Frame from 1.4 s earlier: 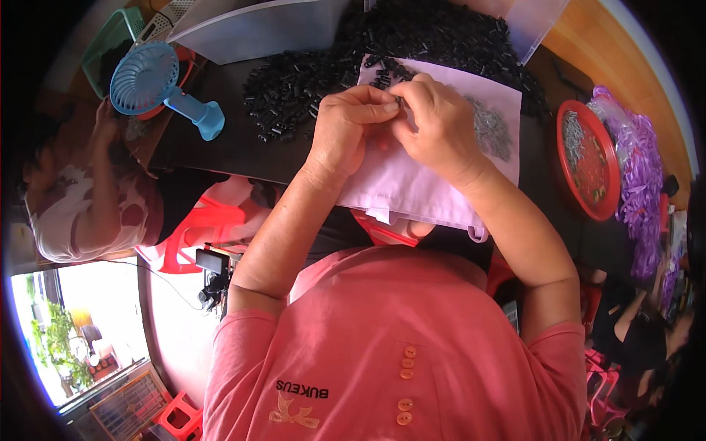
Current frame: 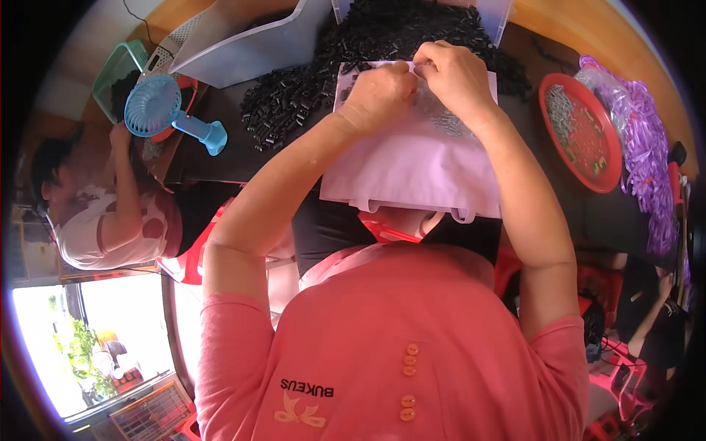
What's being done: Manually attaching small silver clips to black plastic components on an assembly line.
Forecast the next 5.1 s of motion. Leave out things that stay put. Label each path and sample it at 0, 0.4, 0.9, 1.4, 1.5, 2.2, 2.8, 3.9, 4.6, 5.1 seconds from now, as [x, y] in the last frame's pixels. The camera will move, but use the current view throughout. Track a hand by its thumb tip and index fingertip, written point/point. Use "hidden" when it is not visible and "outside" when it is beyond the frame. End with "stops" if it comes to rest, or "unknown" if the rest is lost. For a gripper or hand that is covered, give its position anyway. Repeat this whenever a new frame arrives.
small black plastic component: hidden hidden hidden hidden hidden [395, 93] [395, 93] [380, 80] [387, 86] [389, 88]
small silver clip: hidden hidden hidden [406, 55] [406, 55] [394, 87] [397, 90] hidden hidden hidden
left hand: [411, 97]/[411, 89] [393, 56]/[399, 61] [388, 46]/[403, 54] [379, 86]/[385, 81] [380, 86]/[386, 80] [389, 96]/[389, 90] [395, 100]/[392, 91] [376, 84]/[374, 81] [384, 92]/[382, 88] [383, 92]/[383, 87]
right hand: [424, 66]/[423, 64] [404, 65]/[402, 55] [416, 50]/[413, 45] [409, 57]/[411, 54] [409, 59]/[410, 56] [401, 86]/[398, 86] [403, 89]/[396, 83] [418, 84]/[412, 80] [390, 74]/[386, 77] [394, 79]/[388, 76]

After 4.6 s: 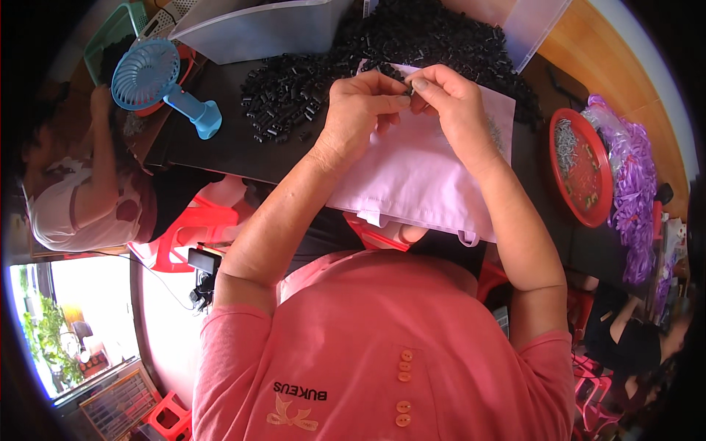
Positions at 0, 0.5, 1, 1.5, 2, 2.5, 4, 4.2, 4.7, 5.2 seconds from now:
small black plastic component: hidden hidden hidden hidden hidden hidden [399, 78] [390, 74] [403, 84] [411, 91]
left hand: [404, 99]/[403, 94] [403, 99]/[403, 94] [404, 105]/[402, 99] [396, 97]/[396, 92] [405, 89]/[409, 98] [378, 52]/[386, 54] [395, 80]/[396, 73] [385, 77]/[387, 71] [400, 90]/[402, 84] [407, 98]/[410, 91]
right hand: [415, 82]/[408, 84] [419, 88]/[412, 84] [414, 94]/[409, 88] [404, 107]/[404, 84] [411, 105]/[420, 95] [405, 93]/[424, 70] [431, 103]/[428, 100] [426, 98]/[422, 94] [423, 93]/[422, 91] [423, 89]/[419, 82]

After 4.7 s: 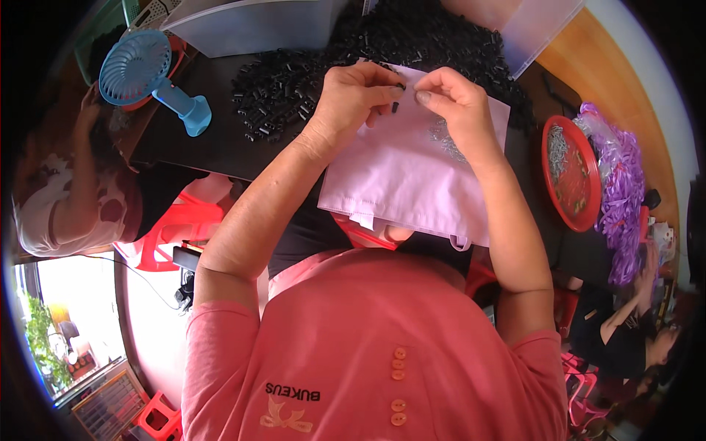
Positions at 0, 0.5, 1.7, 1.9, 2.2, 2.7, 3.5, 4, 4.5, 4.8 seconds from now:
small black plastic component: [400, 86] [408, 93] [393, 76] [402, 86] [408, 90] [409, 91] [412, 94] [410, 98] [410, 95] [409, 92]
left hand: [397, 91]/[399, 85] [404, 100]/[407, 93] [387, 78]/[389, 77] [396, 89]/[397, 86] [403, 96]/[404, 92] [405, 95]/[405, 94] stops
right hand: [420, 96]/[419, 93] [421, 92]/[417, 84] [407, 107]/[398, 100] [412, 94]/[410, 87] [418, 91]/[415, 84] [415, 88]/[412, 86] [422, 93]/[420, 88] [421, 96]/[421, 94] [412, 88]/[410, 84] [413, 91]/[414, 86]

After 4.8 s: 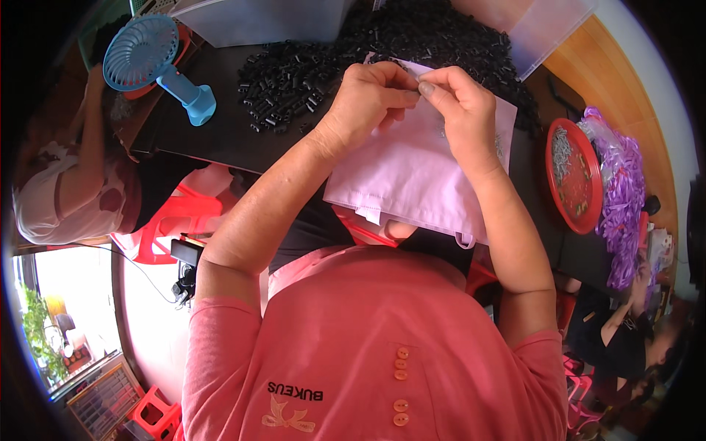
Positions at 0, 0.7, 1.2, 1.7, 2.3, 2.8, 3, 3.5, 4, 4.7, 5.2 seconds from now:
left hand: [415, 96]/[414, 95] [414, 95]/[415, 93] [407, 91]/[407, 91] [407, 88]/[413, 91] [412, 82]/[419, 95] outside outside [414, 83]/[416, 79] [407, 81]/[405, 76] [396, 46]/[395, 52] [391, 45]/[397, 53]
right hand: [423, 88]/[424, 83] [428, 89]/[427, 83] [414, 104]/[421, 84] [413, 101]/[423, 84] [411, 107]/[430, 93] [467, 64]/[484, 57] [475, 60]/[487, 55] [460, 66]/[471, 62] [447, 63]/[454, 60] [413, 58]/[426, 60] [390, 69]/[409, 65]

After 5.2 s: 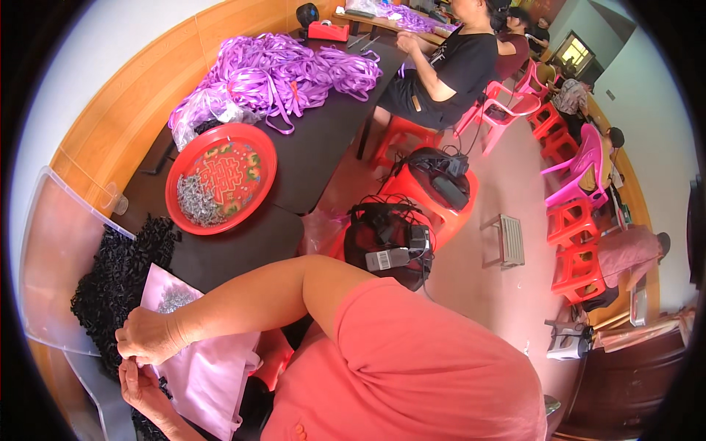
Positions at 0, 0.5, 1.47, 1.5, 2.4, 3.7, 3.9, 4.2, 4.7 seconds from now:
left hand: [124, 362]/[129, 353] [124, 362]/[132, 358] [123, 361]/[131, 356] [123, 361]/[131, 356] [122, 360]/[132, 362] [155, 354]/[148, 352] [148, 349]/[143, 346] [134, 350]/[134, 346] [139, 347]/[137, 342]
right hand: [141, 365]/[136, 351] [139, 365]/[136, 353] [135, 362]/[133, 353] [135, 362]/[132, 354] [134, 356]/[133, 351] [136, 337]/[135, 334] [136, 335]/[135, 333] [137, 338]/[135, 336] [132, 332]/[131, 330]

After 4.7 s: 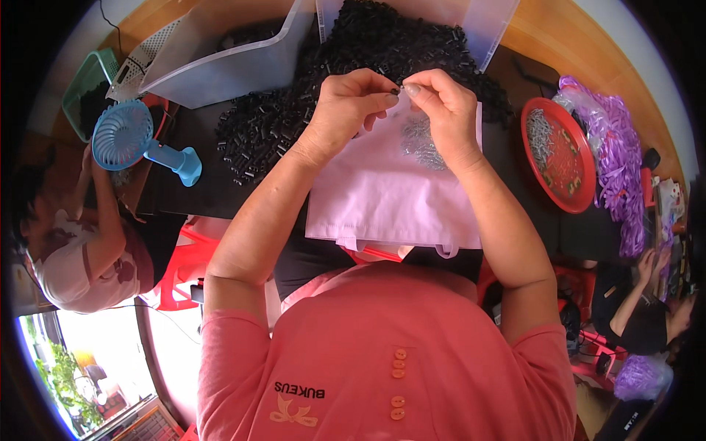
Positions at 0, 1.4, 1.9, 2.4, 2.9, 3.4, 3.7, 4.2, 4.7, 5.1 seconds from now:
small black plastic component: [395, 92] [357, 56] [356, 55] [353, 58] [364, 65] [367, 71] [370, 75] [385, 81] [391, 85] [393, 85]
left hand: [393, 97]/[394, 94] [351, 54]/[355, 57] [355, 54]/[355, 57] [354, 57]/[355, 60] [360, 66]/[361, 68] [363, 71]/[365, 74] [365, 74]/[368, 76] [377, 79]/[381, 81] [386, 83]/[389, 87] [390, 87]/[391, 90]
right hand: [410, 87]/[410, 85] [394, 119]/[387, 113] [383, 102]/[373, 100] [382, 106]/[380, 105] [379, 119]/[379, 118] [377, 126]/[375, 125] [374, 130]/[370, 127] [404, 80]/[397, 78] stops

